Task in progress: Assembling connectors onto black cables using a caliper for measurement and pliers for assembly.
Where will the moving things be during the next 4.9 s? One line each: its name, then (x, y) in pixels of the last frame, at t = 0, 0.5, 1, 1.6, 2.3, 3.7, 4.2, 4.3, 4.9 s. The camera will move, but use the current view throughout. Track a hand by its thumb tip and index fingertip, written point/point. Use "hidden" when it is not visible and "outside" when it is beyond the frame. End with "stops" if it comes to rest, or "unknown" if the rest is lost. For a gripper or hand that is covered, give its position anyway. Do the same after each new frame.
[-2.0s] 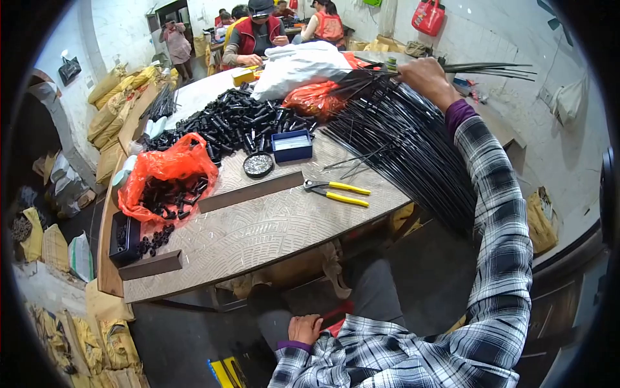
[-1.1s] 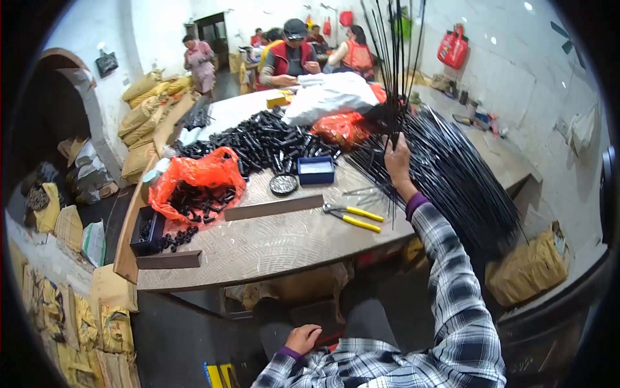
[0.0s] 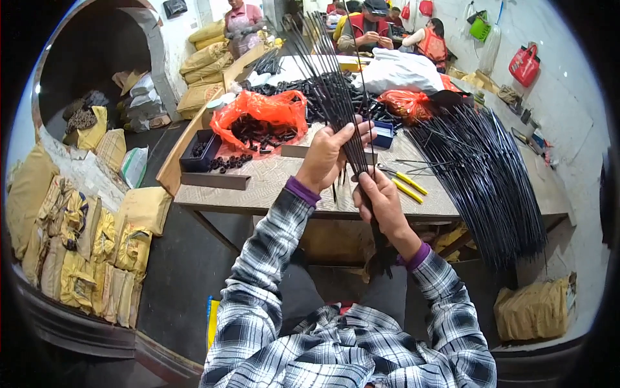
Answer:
bundle of black umbrella ribs: (355, 150) (356, 150) (381, 149) (365, 163) (361, 160) (371, 134) (356, 162) (356, 167) (329, 203)
left hand: (350, 122)/(362, 119) (348, 134)/(360, 130) (340, 125)/(352, 124) (355, 141)/(367, 131) (363, 141)/(362, 129) (360, 162)/(347, 174) (341, 194)/(343, 190) (343, 205)/(345, 202) (311, 232)/(324, 185)
right hand: (365, 175)/(355, 179) (360, 176)/(354, 172) (379, 160)/(371, 158) (372, 189)/(364, 188) (374, 186)/(368, 187) (382, 163)/(373, 170) (364, 182)/(350, 188) (364, 193)/(351, 197) (324, 240)/(318, 239)

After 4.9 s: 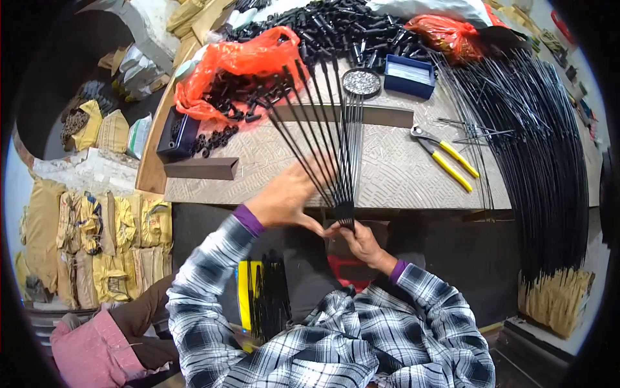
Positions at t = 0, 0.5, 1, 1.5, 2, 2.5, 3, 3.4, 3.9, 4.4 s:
bundle of black umbrella ribs: (344, 184) (356, 174) (355, 184) (351, 188) (348, 187) (348, 190) (347, 192) (349, 193) (354, 184) (350, 186)
left hand: (320, 233)/(335, 167) (359, 223)/(367, 179) (349, 194)/(368, 166) (353, 198)/(366, 163) (341, 193)/(360, 165) unknown
right hand: (340, 230)/(333, 227) (369, 226)/(370, 215) (407, 62)/(405, 60) (408, 60)/(407, 59) (389, 102)/(376, 97) (389, 102)/(373, 96) (381, 98)/(368, 95) (374, 96)/(366, 96) (377, 96)/(378, 96) (405, 71)/(408, 67)

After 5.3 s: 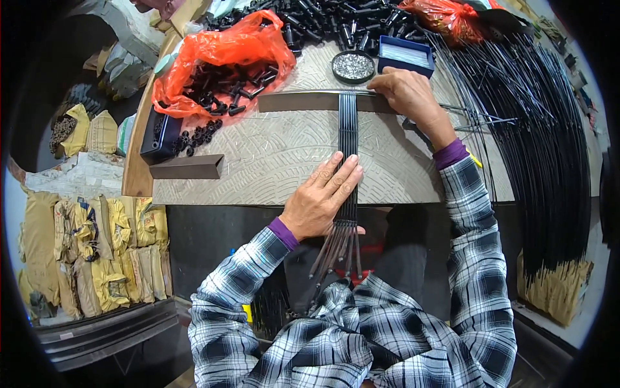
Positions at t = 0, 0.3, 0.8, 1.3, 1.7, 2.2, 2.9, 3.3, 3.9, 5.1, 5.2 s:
bundle of black umbrella ribs: (348, 194) (347, 197) (346, 202) (346, 204) (346, 203) (347, 205) (350, 183) (349, 182) (346, 257) (341, 247) (343, 243)
thin silver wire: (353, 91) (349, 91) (350, 90) (353, 89) (350, 90) (359, 92) (343, 82) hidden hidden hidden hidden
thin silver wire: hidden hidden hidden hidden hidden hidden hidden hidden (386, 213) (346, 259) (329, 256)
left hand: (364, 229)/(359, 169) (363, 229)/(360, 169) (363, 227)/(360, 170) (362, 227)/(359, 168) (361, 226)/(358, 167) (363, 228)/(359, 168) (346, 190)/(359, 163) (364, 224)/(367, 158) (372, 235)/(388, 205) (372, 258)/(381, 222) (365, 256)/(369, 216)
right hand: (382, 86)/(373, 83) (377, 86)/(366, 84) (371, 85)/(364, 83) (367, 82)/(354, 72) (367, 84)/(354, 72) (378, 83)/(378, 80) (410, 52)/(413, 50) (448, 103)/(437, 85) (415, 218)/(398, 221) (400, 252)/(371, 260) (392, 248)/(350, 254)

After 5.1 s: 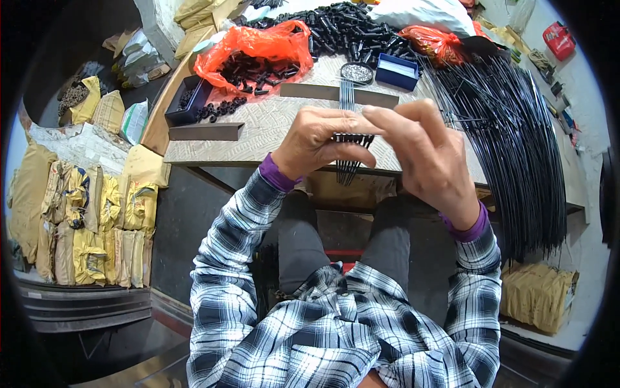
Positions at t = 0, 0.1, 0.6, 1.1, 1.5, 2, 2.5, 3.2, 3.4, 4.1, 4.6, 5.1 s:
bundle of black umbrella ribs: (348, 155) (349, 153) (351, 149) (356, 145) (360, 180) (317, 166) (337, 194) (355, 242) (340, 254) (333, 246) stops
thin silver wire: hidden hidden hidden hidden hidden hidden hidden (345, 230) (337, 201) (337, 185) (337, 187) (340, 182)
thin silver wire: hidden hidden hidden hidden hidden hidden hidden (347, 222) (339, 191) (335, 174) (333, 176) (338, 173)
thin silver wire: (356, 134) (345, 135) (352, 143) (338, 141) hidden hidden hidden hidden hidden hidden hidden hidden
long black plastic runner sleeve: hidden hidden hidden hidden hidden hidden hidden hidden hidden hidden (381, 46) (366, 65)
left hand: (370, 166)/(376, 135) (364, 166)/(368, 133) (369, 178)/(374, 136) (372, 171)/(370, 137) (348, 177)/(363, 153) (312, 159)/(301, 144) (350, 239)/(342, 226) (335, 242)/(370, 230) (348, 207)/(358, 212) (344, 191)/(353, 196) (342, 192)/(351, 197) (346, 188)/(354, 193)
right hand: (390, 141)/(373, 117) (384, 143)/(361, 115) (387, 163)/(373, 132) (370, 153)/(360, 127) (406, 251)/(415, 242) (410, 273)/(411, 255) (341, 250)/(337, 243) (376, 202)/(347, 185) (365, 89)/(352, 80) (368, 49)/(372, 45) (378, 48)/(380, 42) (304, 73)/(306, 69)

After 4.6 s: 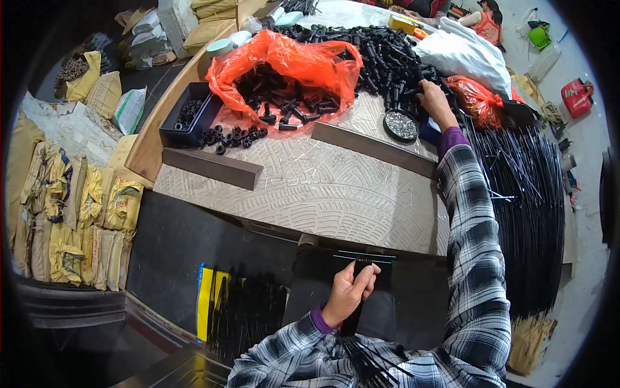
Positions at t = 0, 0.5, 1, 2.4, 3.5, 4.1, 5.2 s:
bundle of black umbrella ribs: (351, 328) (349, 326) (350, 338) (382, 356) (378, 354) (381, 357) (382, 359)
thin silver wire: (363, 260) (366, 254) (356, 262) (404, 299) (381, 291) (381, 302) (375, 304)
thin silver wire: (366, 254) (370, 248) (359, 256) (405, 293) (385, 286) (385, 295) (382, 297)
long black plastic runner sleeve: (422, 89) (414, 117) (393, 174) (408, 264) (423, 298) (403, 311) (405, 310)
short black plastic connector: hidden (335, 102) (372, 169) (388, 290) (374, 280) (368, 293) (361, 294)
left hand: (370, 268)/(376, 272) (374, 263)/(380, 267) (346, 264)/(359, 271) (390, 307)/(382, 288) (378, 301)/(370, 285) (371, 312)/(362, 301) (363, 314)/(360, 299)
right hand: (419, 91)/(422, 85) (338, 107)/(340, 101) (377, 166)/(369, 145) (390, 278)/(394, 273) (408, 285)/(399, 275) (375, 315)/(372, 310) (380, 312)/(378, 307)

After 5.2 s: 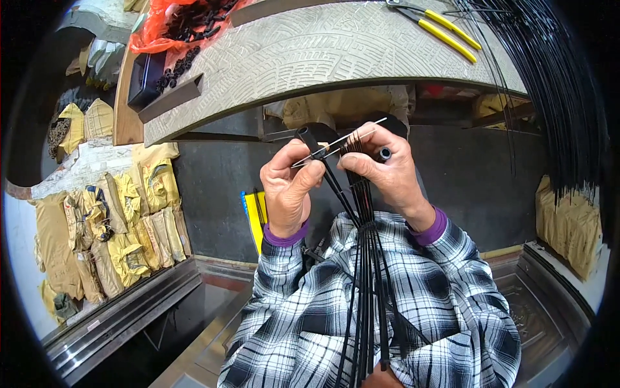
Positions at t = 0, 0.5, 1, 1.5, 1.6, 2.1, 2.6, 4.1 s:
bundle of black umbrella ribs: (368, 231) (364, 229) (359, 228) (352, 232) (351, 233) (355, 232) stops
thin silver wire: (334, 151) (341, 149) (354, 136) (363, 136) (359, 135) (344, 135) (335, 137) (342, 143)
thin silver wire: (341, 140) (343, 144) (357, 130) (366, 131) (362, 130) (346, 129) (337, 131) (343, 139)
long black plastic runner sleeve: (384, 154) (372, 161) (356, 133) (336, 100) (335, 99) (331, 94) (322, 99) (325, 106)
short black plastic connector: (310, 142) (313, 141) (336, 129) hidden hidden hidden hidden hidden
left hand: (320, 167)/(315, 150) (318, 165)/(315, 141) (337, 148)/(335, 124) (345, 147)/(347, 124) (345, 146)/(349, 122) (341, 143)/(341, 118) (336, 141)/(332, 118) (338, 155)/(325, 129)
right hand: (344, 160)/(343, 156) (333, 171)/(333, 158) (418, 115)/(395, 114) (330, 104)/(310, 69) (329, 105)/(313, 71) (318, 103)/(326, 73) (311, 111)/(321, 76) (312, 117)/(318, 83)

